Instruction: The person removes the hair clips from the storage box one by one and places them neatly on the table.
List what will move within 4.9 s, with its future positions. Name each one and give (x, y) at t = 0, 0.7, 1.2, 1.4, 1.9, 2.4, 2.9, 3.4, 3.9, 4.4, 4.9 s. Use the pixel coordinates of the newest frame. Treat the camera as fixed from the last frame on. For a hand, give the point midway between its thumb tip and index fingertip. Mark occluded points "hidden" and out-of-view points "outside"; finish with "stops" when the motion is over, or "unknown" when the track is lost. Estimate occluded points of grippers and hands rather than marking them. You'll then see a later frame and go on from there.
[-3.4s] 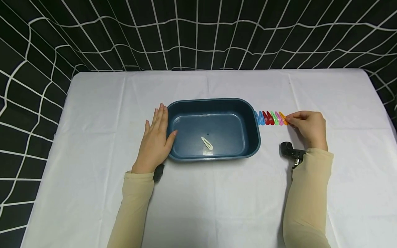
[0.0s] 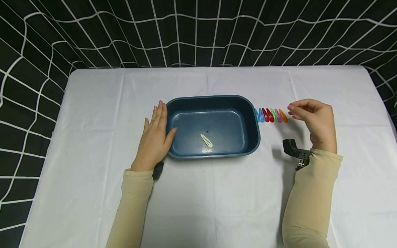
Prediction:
right hand: (289, 108) (268, 110) (248, 116) (245, 118) (234, 117) (216, 123) (213, 132) (216, 137) (216, 139) (217, 138) (217, 133)

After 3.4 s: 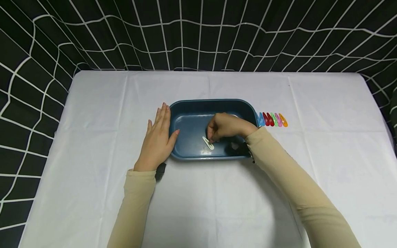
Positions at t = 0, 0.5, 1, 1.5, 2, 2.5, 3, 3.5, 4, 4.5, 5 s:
white hair clip: (208, 143) (208, 143) (210, 142) (211, 139) (212, 134) (217, 129) (227, 124) (233, 122) (243, 118) (250, 115) (265, 110)
right hand: (218, 140) (217, 141) (219, 141) (219, 136) (221, 132) (225, 127) (235, 123) (241, 123) (248, 120) (255, 118) (268, 114)

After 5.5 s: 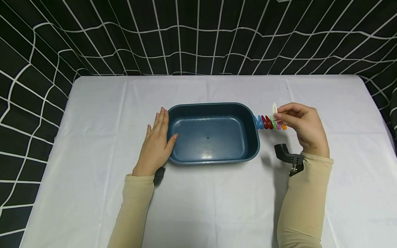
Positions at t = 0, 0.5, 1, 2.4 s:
white hair clip: (275, 112) (290, 110) (290, 114) hidden
right hand: (277, 115) (290, 113) (291, 116) unknown

